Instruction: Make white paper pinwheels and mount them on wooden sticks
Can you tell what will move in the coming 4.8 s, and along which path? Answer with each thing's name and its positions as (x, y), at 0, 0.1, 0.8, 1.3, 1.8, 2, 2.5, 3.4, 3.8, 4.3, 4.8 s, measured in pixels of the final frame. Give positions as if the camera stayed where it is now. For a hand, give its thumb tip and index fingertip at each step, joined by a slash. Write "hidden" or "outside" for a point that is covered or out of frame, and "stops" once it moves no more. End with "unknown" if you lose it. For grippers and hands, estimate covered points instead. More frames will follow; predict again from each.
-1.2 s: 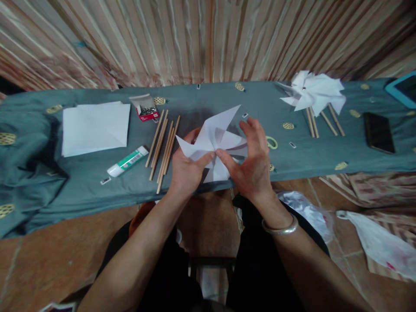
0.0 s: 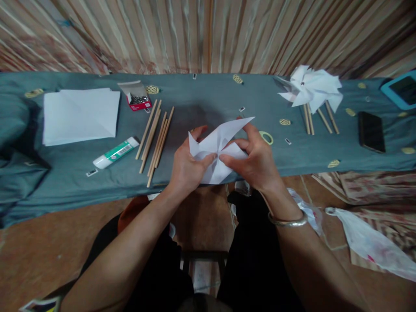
left hand: (216, 156)/(206, 129) (216, 156)/(207, 129) (223, 157)/(217, 150) (224, 158)/(219, 155) (220, 156)/(216, 156) (219, 157)/(215, 154) (221, 156)/(216, 153) (219, 153)/(212, 150) (217, 153)/(212, 152) (217, 152)/(213, 151) (215, 151)/(209, 155)
right hand: (218, 156)/(231, 123) (218, 155)/(231, 123) (223, 149)/(229, 136) (221, 151)/(224, 141) (219, 152)/(224, 141) (219, 153)/(222, 141) (217, 154)/(223, 139) (217, 154)/(223, 135) (216, 154)/(222, 135) (214, 155)/(219, 144) (211, 155)/(218, 148)

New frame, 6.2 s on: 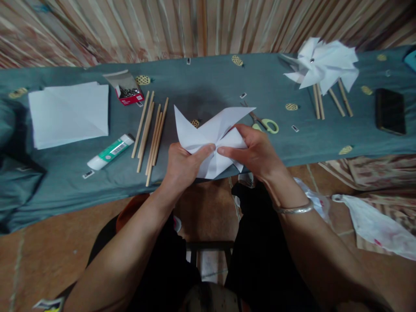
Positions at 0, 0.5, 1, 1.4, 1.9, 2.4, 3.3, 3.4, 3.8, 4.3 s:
right hand: (215, 150)/(223, 139) (214, 149)/(221, 140) (214, 147)/(221, 138) (214, 145)/(222, 129) (213, 146)/(219, 139) (213, 144)/(222, 141) (209, 150)/(219, 145) (209, 151)/(220, 147) (210, 151)/(221, 147) (212, 142)/(217, 133)

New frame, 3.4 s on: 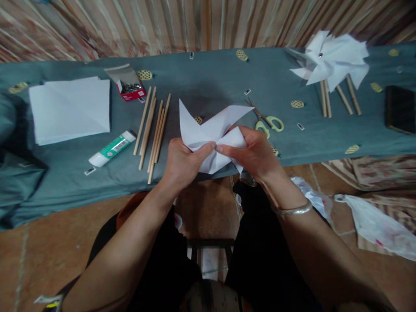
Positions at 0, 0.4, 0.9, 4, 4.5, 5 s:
white paper pinwheel: (215, 142) (215, 144) (217, 143) (34, 108) (45, 107) (47, 106)
left hand: (216, 143)/(212, 138) (216, 145)/(211, 141) (218, 145)/(214, 142) (21, 111)/(45, 111) (34, 108)/(59, 109) (29, 106)/(47, 103)
right hand: (213, 148)/(223, 144) (214, 149)/(224, 144) (215, 139)/(220, 130) unknown

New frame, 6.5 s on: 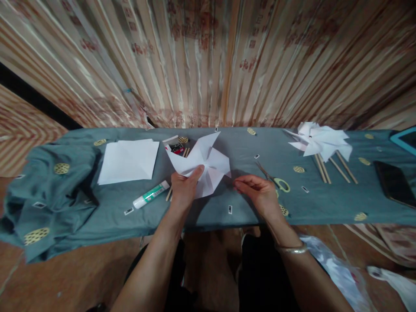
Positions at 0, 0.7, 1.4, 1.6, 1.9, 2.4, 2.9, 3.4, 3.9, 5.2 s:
white paper pinwheel: (203, 165) (222, 175) (226, 180) (227, 181) (228, 181) (228, 182) (228, 183) (228, 184) (229, 186) (237, 196)
metal thumbtack: hidden (230, 183) (230, 185) (230, 186) (231, 185) (232, 186) (232, 186) (232, 187) (233, 189) (239, 197)
left hand: (205, 166)/(202, 164) (222, 179)/(220, 177) (226, 183)/(223, 182) (227, 184)/(224, 185) (227, 184)/(225, 186) (229, 184)/(226, 184) (227, 185)/(226, 185) (229, 189)/(225, 187) (231, 192)/(228, 187) (240, 199)/(230, 189)
right hand: (234, 183)/(234, 183) (235, 187)/(230, 186) (232, 190)/(231, 187) (231, 191)/(232, 189) (233, 190)/(235, 186) (233, 190)/(237, 186) (232, 191)/(237, 187) (232, 192)/(237, 187) (233, 193)/(237, 189) (240, 201)/(241, 195)

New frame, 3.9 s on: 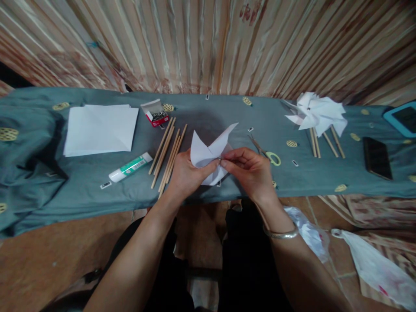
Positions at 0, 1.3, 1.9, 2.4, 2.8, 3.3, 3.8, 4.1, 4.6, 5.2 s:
white paper pinwheel: (216, 157) (224, 166) (225, 165) (224, 165) (222, 164) (222, 164) (221, 165) (221, 164) (222, 164) (219, 168)
metal thumbtack: (220, 159) (226, 168) (225, 166) (224, 166) (222, 165) (222, 165) stops
left hand: (218, 163)/(215, 158) (227, 169)/(217, 160) (224, 167)/(218, 165) (224, 166)/(219, 162) (224, 166)/(218, 163) (222, 167)/(216, 164) (222, 167)/(214, 165) (221, 166)/(215, 166) (220, 166)/(214, 164) (219, 169)/(216, 169)
right hand: (220, 163)/(225, 159) (227, 171)/(229, 166) (226, 167)/(227, 166) (224, 167)/(227, 166) (223, 167)/(224, 166) stops

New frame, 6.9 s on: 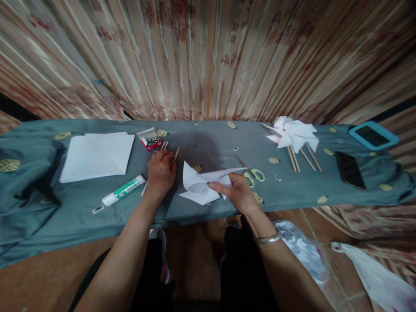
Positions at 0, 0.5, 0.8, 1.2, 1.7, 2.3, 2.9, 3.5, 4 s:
white paper pinwheel: (207, 183) (206, 180) (208, 183) (213, 198) (215, 280) (215, 285) (209, 304) outside (209, 269)
wooden stick: (170, 169) (169, 160) (170, 150) (178, 170) (189, 225) (190, 245) (182, 255) (184, 251) (193, 239)
left hand: (173, 163)/(174, 158) (174, 156)/(175, 153) (174, 146)/(174, 141) (185, 168)/(184, 158) (207, 225)/(208, 217) (205, 249)/(207, 235) (198, 256)/(199, 246) (199, 253)/(202, 246) (203, 250)/(201, 238)
right hand: (208, 186)/(210, 183) (209, 183)/(210, 179) (211, 186)/(212, 181) (217, 204)/(218, 195) (229, 271)/(217, 258) (230, 280)/(221, 257) (225, 294)/(214, 270) (224, 297)/(216, 277) (221, 268)/(216, 253)

